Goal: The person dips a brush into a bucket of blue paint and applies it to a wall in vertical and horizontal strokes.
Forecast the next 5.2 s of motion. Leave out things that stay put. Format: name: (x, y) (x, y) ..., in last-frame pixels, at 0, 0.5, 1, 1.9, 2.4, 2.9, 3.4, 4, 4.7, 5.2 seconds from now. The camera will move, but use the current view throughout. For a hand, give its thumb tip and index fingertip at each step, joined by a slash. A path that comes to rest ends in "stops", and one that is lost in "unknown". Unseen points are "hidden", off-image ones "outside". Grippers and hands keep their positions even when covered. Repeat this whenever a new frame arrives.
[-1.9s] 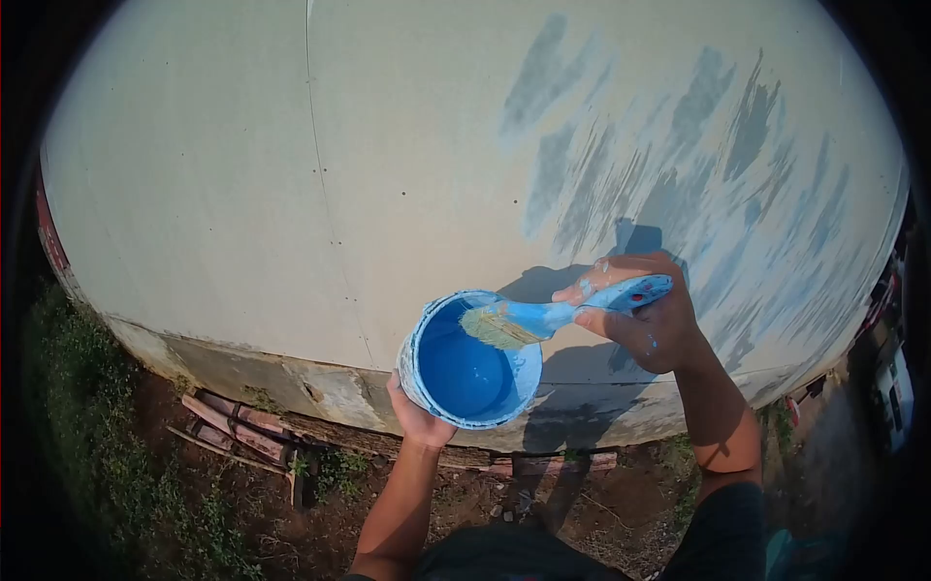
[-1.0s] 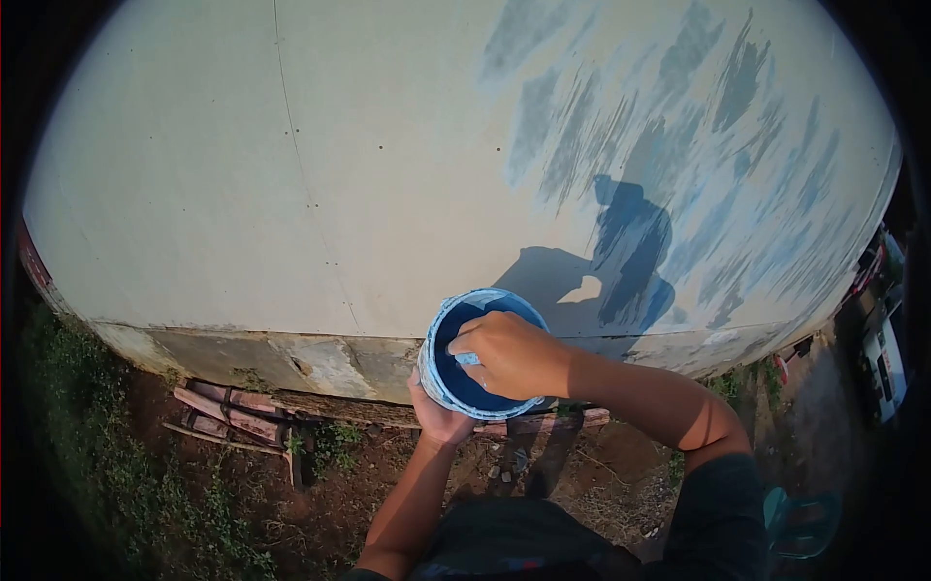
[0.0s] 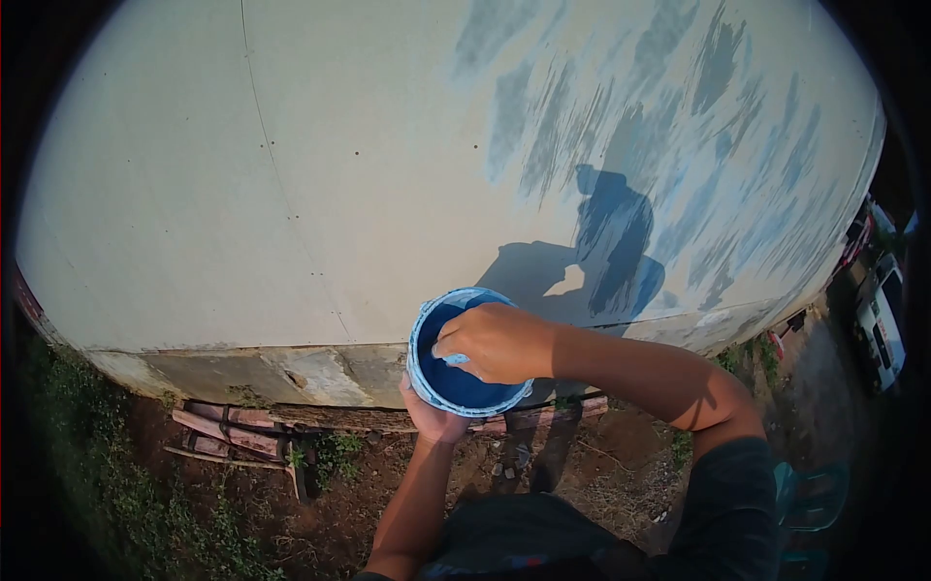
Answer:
paint-splattered bucket of blue paint: (471, 353) (459, 348) (461, 348) (462, 352) (459, 337) (461, 328) (469, 325) (461, 325) (458, 338) (450, 332)
blue-handled paintbrush: (454, 356) (467, 347) (455, 339) (465, 355) (482, 323) (488, 313) (497, 306) (489, 306) (474, 330) (467, 316)
left hand: (407, 365)/(435, 341) (397, 365)/(431, 337) (398, 362)/(432, 334) (400, 371)/(437, 344) (391, 356)/(439, 328) (393, 346)/(439, 319) (400, 343)/(448, 318) (395, 349)/(446, 323) (395, 362)/(443, 334) (390, 358)/(440, 328)
right hand: (457, 370)/(440, 360) (463, 367)/(466, 357) (460, 352)/(458, 339) (482, 380)/(470, 358) (495, 357)/(497, 340) (500, 345)/(500, 328) (511, 341)/(513, 323) (502, 343)/(505, 315) (486, 293)/(481, 307) (488, 303)/(484, 292)

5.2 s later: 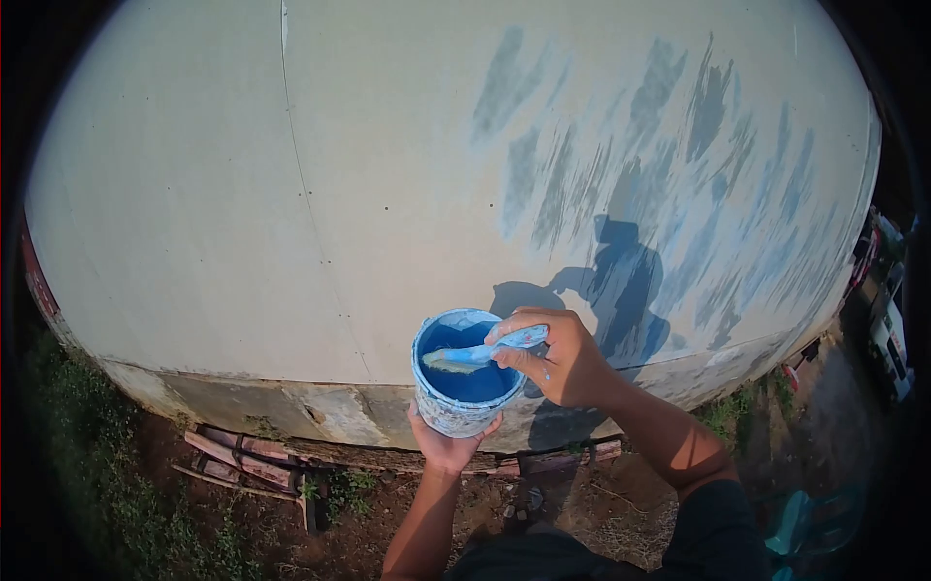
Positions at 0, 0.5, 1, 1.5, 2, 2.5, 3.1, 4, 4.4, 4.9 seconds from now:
paint-splattered bucket of blue paint: (467, 372) (467, 347) (432, 325) (344, 246) (278, 244) (289, 259) (289, 270) (289, 284) (291, 289) (296, 292)
blue-handled paintbrush: (482, 353) (528, 333) (478, 301) (320, 146) (263, 40) (282, 64) (334, 106) (362, 150) (358, 189) (362, 273)
left hand: (413, 393)/(458, 368) (418, 375)/(465, 343) (384, 357)/(430, 325) (295, 281)/(346, 247) (238, 278)/(278, 245) (246, 289)/(286, 262) unknown
right hand: (499, 342)/(496, 333) (543, 358)/(532, 336) (494, 331)/(487, 314) (334, 167)/(330, 141) (277, 49)/(260, 41) (296, 81)/(279, 73) (348, 121)/(332, 109) (368, 165)/(358, 154) (370, 205)/(358, 190) (371, 290)/(358, 277)

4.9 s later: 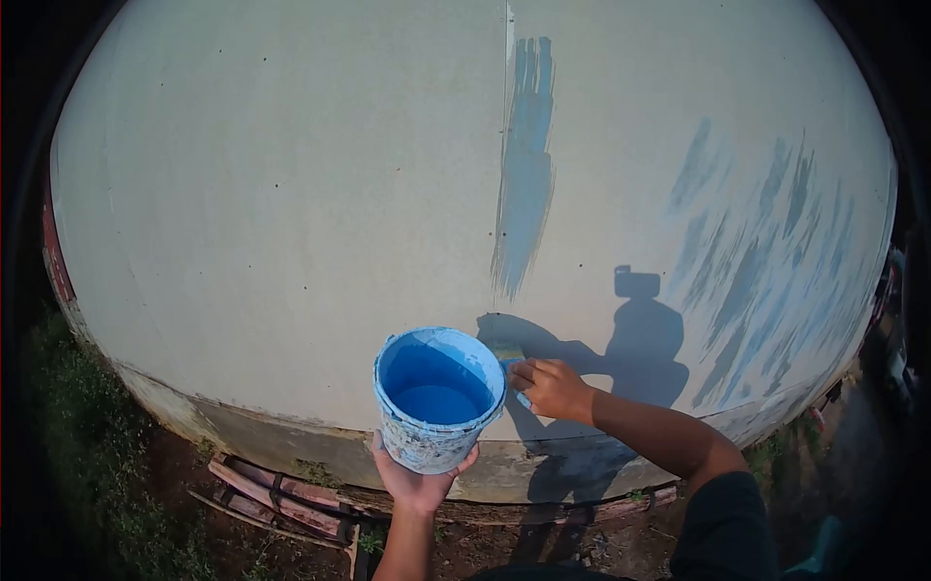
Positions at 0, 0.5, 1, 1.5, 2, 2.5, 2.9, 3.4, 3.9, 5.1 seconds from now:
paint-splattered bucket of blue paint: (436, 398) (428, 404) (415, 406) (428, 410) (445, 399) (445, 402) (440, 405) (443, 403) (439, 408) (449, 406)
blue-handled paintbrush: (514, 372) (535, 295) (538, 304) (531, 355) (553, 304) (579, 164) (533, 319) (577, 182) (524, 326) (555, 273)
left hand: (375, 427)/(430, 400) (377, 435)/(421, 407) (379, 431)/(423, 403) (376, 437)/(422, 409) (388, 424)/(439, 399) (393, 426)/(441, 403) (392, 428)/(436, 403) (401, 430)/(443, 402) (401, 434)/(438, 407) (408, 420)/(458, 400)
right hand: (525, 391)/(512, 379) (540, 324)/(532, 311) (547, 330)/(537, 312) (540, 370)/(534, 361) (561, 332)/(551, 319) (580, 185)/(577, 171) (537, 336)/(529, 324) (580, 202)/(576, 184) (534, 338)/(525, 330) (559, 287)/(556, 284)

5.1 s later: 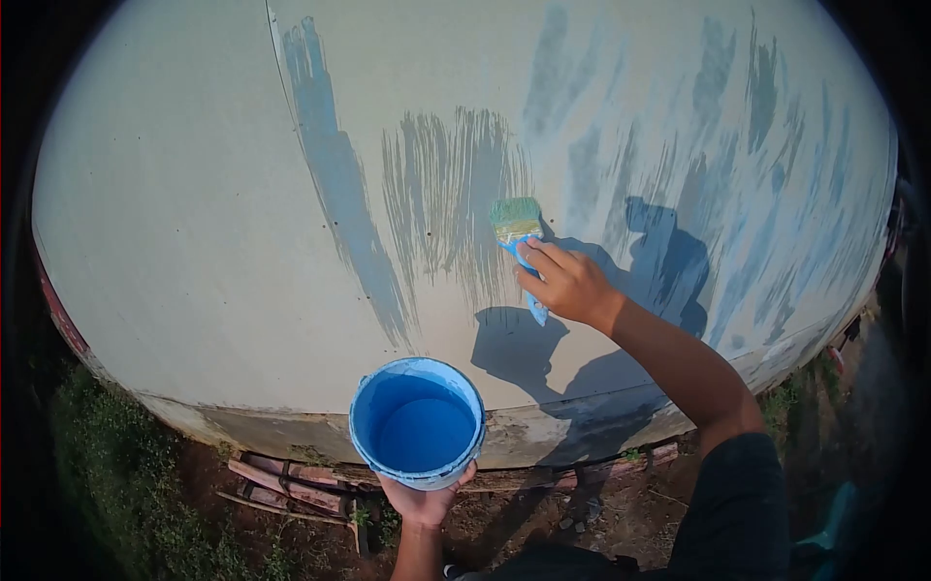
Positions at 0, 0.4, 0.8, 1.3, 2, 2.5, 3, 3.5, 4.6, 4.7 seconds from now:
paint-splattered bucket of blue paint: (417, 423) (427, 425) (433, 423) (419, 424) (448, 435) (471, 437) (470, 438) (479, 426) (486, 408) (498, 410)
blue-handled paintbrush: (525, 254) (550, 194) (546, 343) (555, 223) (550, 343) (496, 407) (497, 411) (531, 399) (526, 411) (537, 418)
left hand: (375, 446)/(427, 413) (384, 445)/(433, 414) (390, 443)/(437, 414) (386, 444)/(433, 418) (392, 453)/(421, 428) (400, 453)/(432, 425) (403, 457)/(434, 427) (415, 443)/(448, 419) (437, 392)/(474, 387) (444, 396)/(480, 393)
right hand: (531, 272)/(527, 269) (568, 220)/(552, 211) (550, 358)/(542, 353) (561, 248)/(551, 240) (553, 349)/(555, 333) (492, 418)/(498, 408) (488, 419)/(499, 409) (525, 398)/(531, 391) (527, 407)/(531, 404) (540, 420)/(544, 415)

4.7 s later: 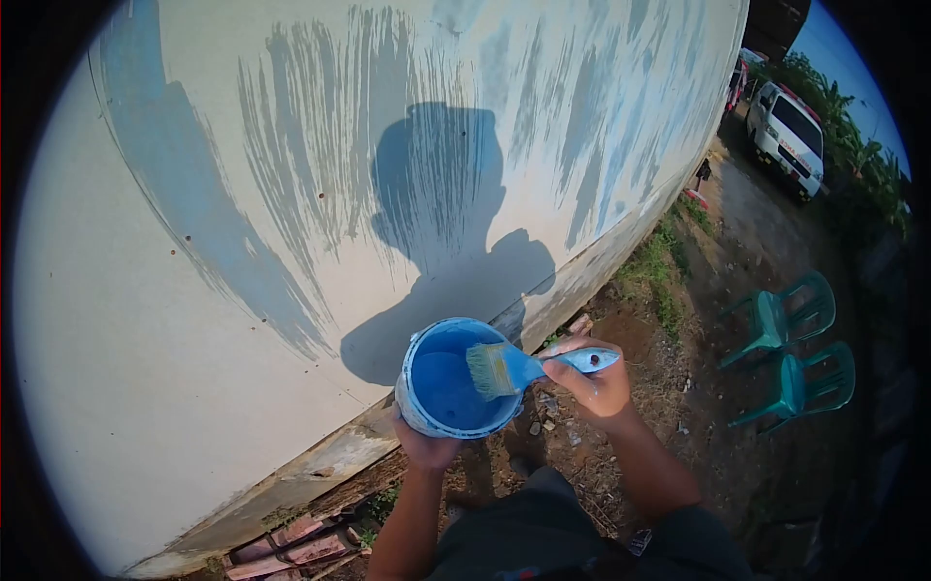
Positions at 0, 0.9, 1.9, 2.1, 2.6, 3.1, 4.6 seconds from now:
paint-splattered bucket of blue paint: (460, 378) (491, 362) (422, 401) (406, 413) (408, 425) (446, 401) (479, 371)
blue-handled paintbrush: (538, 366) (557, 243) (521, 282) (532, 212) (546, 330) (556, 279) (580, 242)
left hand: (393, 395)/(429, 369) (457, 386)/(484, 353) (374, 426)/(408, 392) (362, 437)/(396, 405) (370, 434)/(405, 406) (423, 407)/(458, 379) (442, 391)/(466, 361)
right hand: (545, 366)/(543, 358) (568, 246)/(564, 245) (528, 276)/(525, 278) (543, 213)/(539, 213) (556, 327)/(553, 326) (567, 279)/(562, 278) (586, 235)/(581, 236)

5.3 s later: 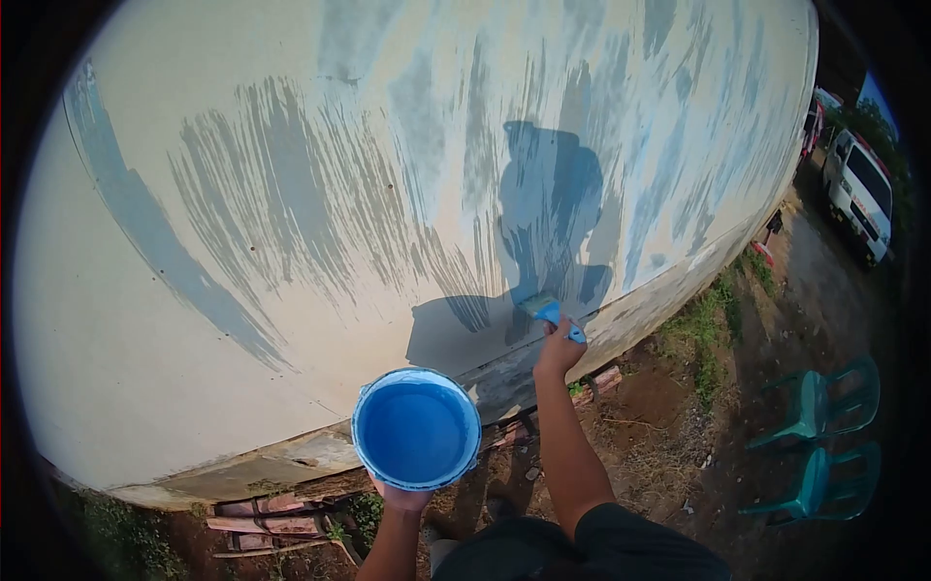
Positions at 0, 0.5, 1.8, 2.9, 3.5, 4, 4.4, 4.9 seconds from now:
paint-splattered bucket of blue paint: (416, 428) (412, 426) (388, 512) (450, 537) (477, 522) (504, 499) (537, 487) (551, 479)
blue-handled paintbrush: (554, 317) (563, 268) (433, 333) (458, 335) (495, 282) (514, 354) (544, 336) (576, 306)
left hand: (366, 444)/(397, 419) (370, 445)/(399, 420) (360, 546)/(370, 506) (429, 571)/(433, 537) (446, 565)/(449, 532) (471, 545)/(472, 507) (522, 531)/(518, 498) (548, 518)/(539, 483)
right hand: (566, 315)/(562, 315) (579, 268)/(573, 264) (454, 354)/(432, 341) (466, 354)/(462, 353) (508, 300)/(492, 293) (528, 361)/(521, 360) (560, 342)/(548, 339) (587, 319)/(579, 317)

